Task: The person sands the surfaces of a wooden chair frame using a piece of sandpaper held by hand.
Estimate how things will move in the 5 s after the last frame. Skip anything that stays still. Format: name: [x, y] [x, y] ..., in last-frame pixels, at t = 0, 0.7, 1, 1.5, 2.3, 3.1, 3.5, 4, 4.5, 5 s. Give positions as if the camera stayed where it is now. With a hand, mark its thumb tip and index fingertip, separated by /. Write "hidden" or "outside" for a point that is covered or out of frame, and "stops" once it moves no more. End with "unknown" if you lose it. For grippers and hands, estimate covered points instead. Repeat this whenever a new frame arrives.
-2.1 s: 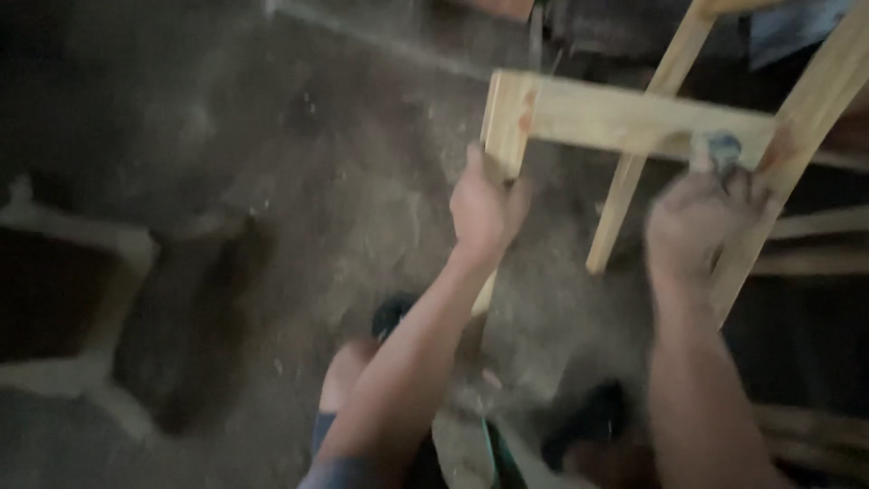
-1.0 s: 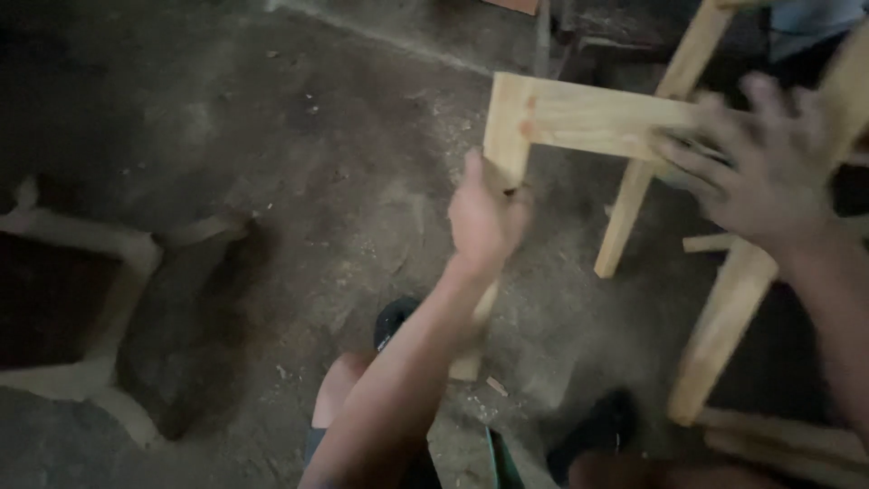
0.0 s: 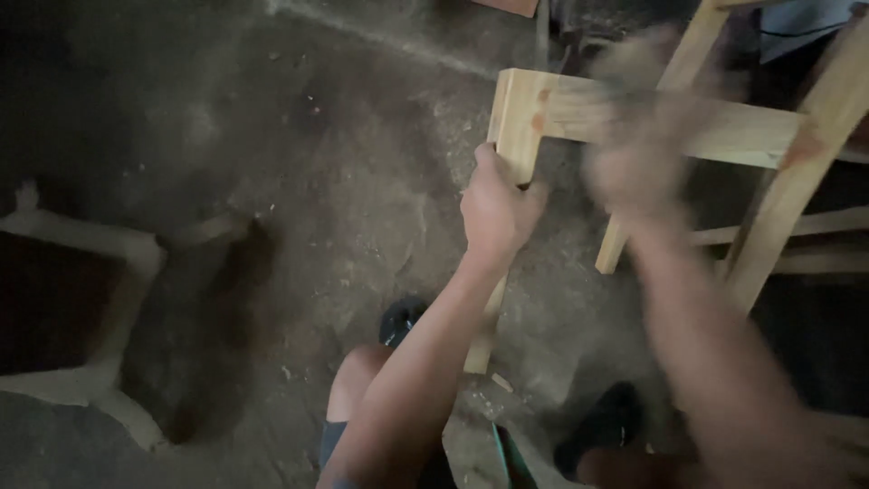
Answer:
worn piece of sandpaper: [625, 111] [635, 165] [612, 197] [761, 280] [680, 439] [617, 288] [703, 258] [738, 212] [733, 237] [676, 350]
light wooden chair frame: [665, 125] [664, 110] [661, 117] [633, 141] [653, 124] [620, 96] [630, 116] [643, 131] [642, 135] [612, 137]
left hand: [539, 183]/[501, 149] [530, 148]/[482, 113] [531, 155]/[483, 121] [713, 127]/[694, 83] [723, 139]/[697, 104] [636, 310]/[643, 291] [713, 268]/[706, 245] [738, 248]/[735, 226] [743, 275]/[741, 253] [684, 349]/[692, 337]
right hand: [609, 117]/[642, 68] [660, 149]/[646, 139] [640, 198]/[642, 199] [748, 265]/[782, 229] [656, 462]/[655, 429] [815, 303]/[794, 303] [796, 277]/[727, 250] [800, 293]/[738, 264] [789, 304]/[720, 268] [777, 290]/[714, 271]

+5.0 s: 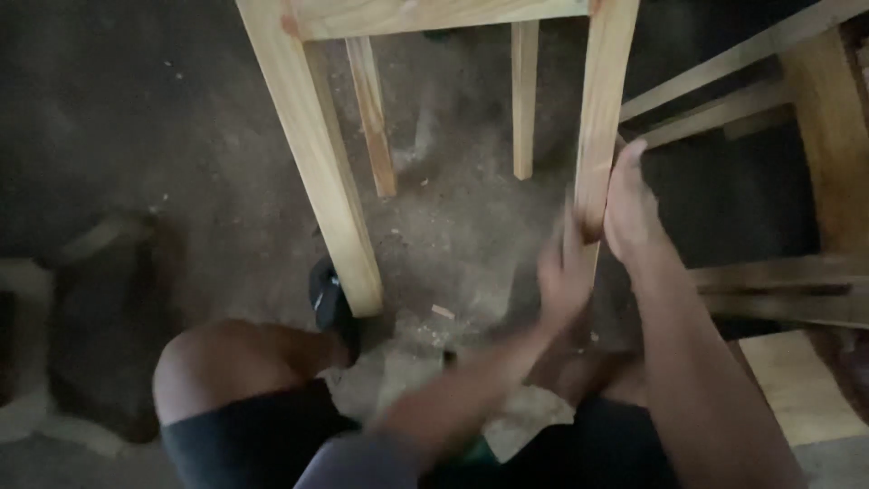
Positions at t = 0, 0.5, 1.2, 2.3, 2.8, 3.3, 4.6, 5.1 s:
worn piece of sandpaper: [570, 224] [560, 302] [501, 139] [607, 89] [588, 220] [597, 142] [587, 153] [600, 120]
light wooden chair frame: [448, 14] [426, 6] outside outside outside outside outside [427, 29]
left hand: [573, 220]/[585, 207] [556, 302]/[555, 287] [517, 144]/[509, 100] [460, 89]/outside [462, 89]/outside [461, 81]/[470, 2] [456, 69]/outside [468, 62]/outside
right hand: [643, 135]/[596, 136] [630, 131]/[606, 147] [586, 109]/[587, 86] [576, 107]/[596, 57] [574, 223]/[577, 196] [586, 158]/[598, 130] [580, 141]/[583, 110] [590, 142]/[600, 106]

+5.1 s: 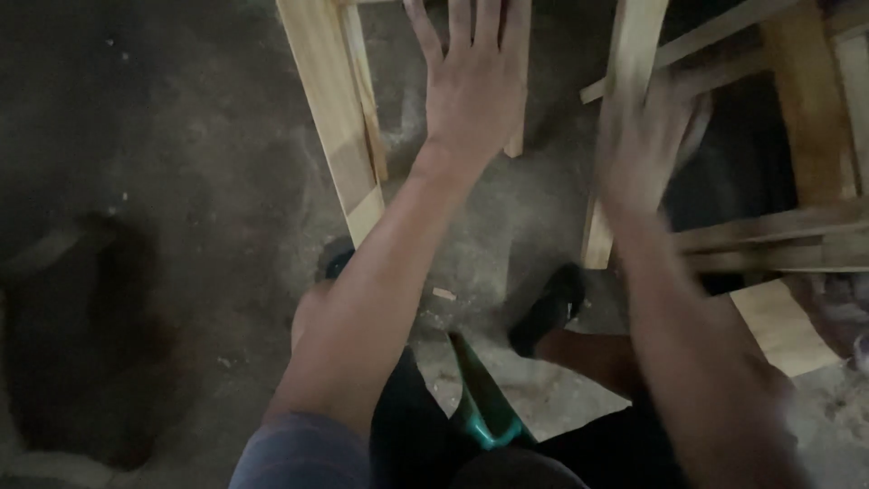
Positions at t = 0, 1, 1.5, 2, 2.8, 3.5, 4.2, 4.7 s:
worn piece of sandpaper: [625, 109] [610, 287] [611, 287] [636, 101] [684, 280] [647, 294] [621, 271] [675, 253]
light wooden chair frame: [482, 20] [484, 80] [465, 75] [476, 39] [497, 74] stops
left hand: [503, 52]/outside [509, 74]/[510, 40] [521, 101]/[511, 26] [518, 85]/outside [693, 237]/[657, 222] [674, 256]/[660, 271] [629, 232]/[637, 229] [667, 307]/[659, 199]
right hand: [613, 131]/[626, 94] [621, 282]/[627, 260] [629, 297]/[634, 286] [611, 134]/[638, 74] [728, 280]/[731, 283] [685, 307]/[667, 284] [682, 283]/[671, 292] [697, 283]/[686, 268]

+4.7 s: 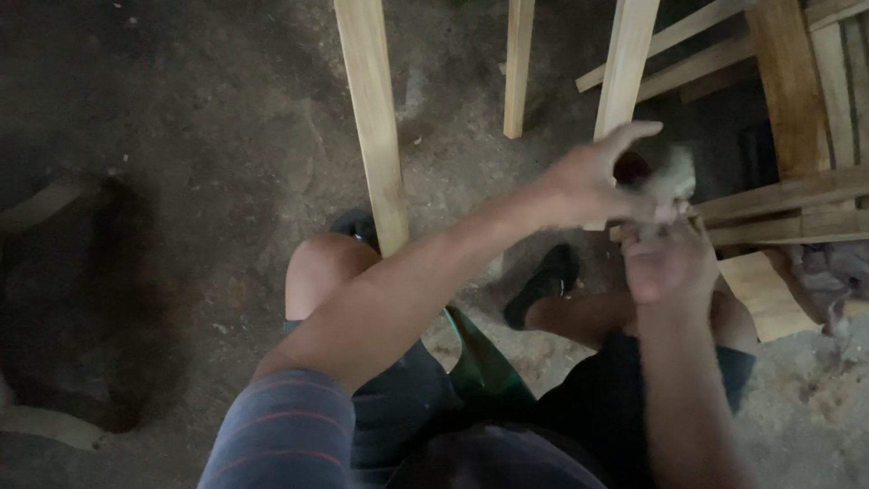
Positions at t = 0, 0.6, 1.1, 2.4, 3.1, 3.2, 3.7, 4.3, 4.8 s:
worn piece of sandpaper: [665, 181] [531, 77] [599, 48] [521, 89] [593, 115] [595, 78] [569, 85] [585, 164] [577, 129]
light wooden chair frame: [516, 27] [516, 27] outside outside outside outside outside outside outside
left hand: [661, 215]/[652, 128] [535, 82]/[535, 86] [599, 77]/[598, 51] [541, 103]/[536, 89] [603, 110]/[592, 79] [601, 78]/[590, 60] [575, 99]/[575, 82] [586, 153]/[590, 138] [582, 144]/[584, 130]
right hand: [683, 214]/[674, 201] [685, 57]/[677, 65] [640, 67]/[604, 95] [632, 60]/[602, 81] [636, 67]/[596, 70] [631, 73]/[591, 78] [617, 71]/[590, 84] [619, 67]/[589, 84] [625, 65]/[592, 83]

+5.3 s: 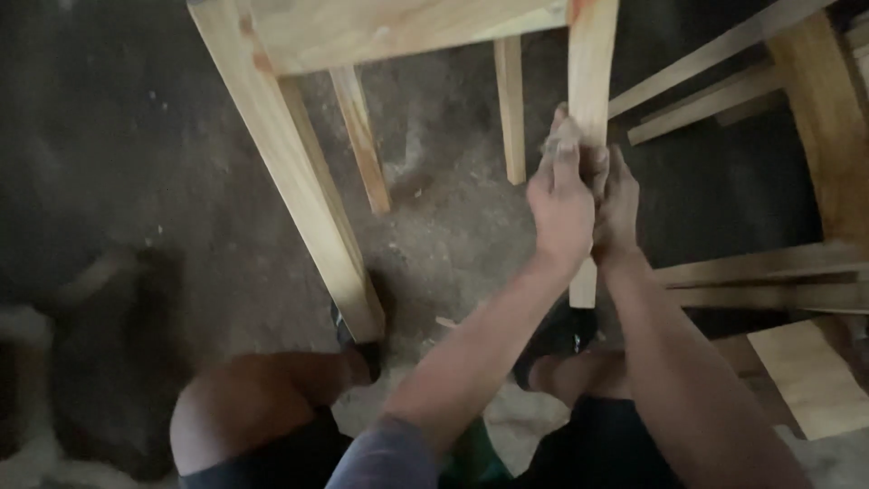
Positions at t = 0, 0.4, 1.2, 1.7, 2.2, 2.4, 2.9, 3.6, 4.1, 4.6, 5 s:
worn piece of sandpaper: [561, 125] [568, 134] [561, 63] [556, 91] [441, 273] [410, 265] [468, 428] [552, 390] [667, 233] [607, 164] [600, 189]
light wooden chair frame: [418, 27] [427, 4] outside outside outside outside outside outside outside outside outside
left hand: [566, 162]/[584, 157] [568, 158]/[584, 181] [566, 85]/[590, 95] [563, 122]/[576, 149] [443, 258]/[454, 252] [356, 266]/[374, 263] [426, 406]/[441, 390] [538, 339]/[549, 331] [591, 166]/[582, 99] [503, 70]/outside [511, 92]/outside
right hand: [587, 155]/[585, 149] [618, 148]/[594, 156] [630, 127]/[593, 120] [614, 113]/[594, 114] [662, 122]/[654, 95] [630, 242]/[672, 186] [492, 475]/[490, 460] [526, 446]/[566, 325] [647, 252]/[665, 187] [595, 151]/[629, 101] [590, 169]/[600, 135]

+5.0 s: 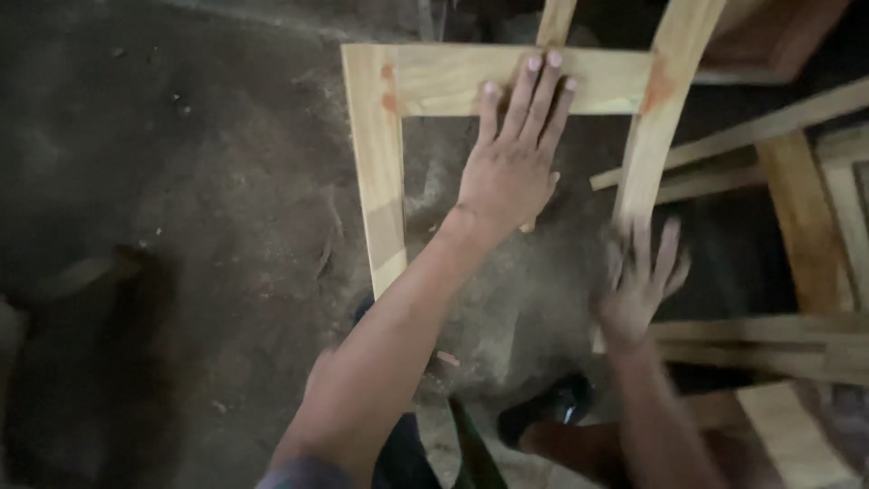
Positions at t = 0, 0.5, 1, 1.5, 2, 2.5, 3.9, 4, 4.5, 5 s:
worn piece of sandpaper: [618, 255] [667, 92] [655, 79] [655, 142] [627, 383] [640, 184] [594, 230] [603, 157] [591, 145] [586, 259]
light wooden chair frame: [521, 82] [524, 70] [512, 62] [518, 102] [511, 104] [513, 114] [462, 69] [465, 71] [464, 55] [475, 70]
left hand: [553, 172]/[559, 75] [557, 170]/[567, 81] [551, 165]/[561, 68] [545, 174]/[564, 96] [569, 204]/[567, 127] [551, 216]/[527, 189] [610, 235]/[605, 217] [610, 157]/[607, 179] [593, 160]/[604, 183] [587, 267]/[596, 252]
right hand: [609, 238]/[619, 212] [663, 105]/[687, 57] [636, 115]/[678, 67] [650, 157]/[679, 112] [600, 398]/[604, 369] [628, 274]/[624, 247] [654, 183]/[618, 198] [645, 186]/[609, 216] [650, 168]/[619, 207] [653, 175]/[618, 190]

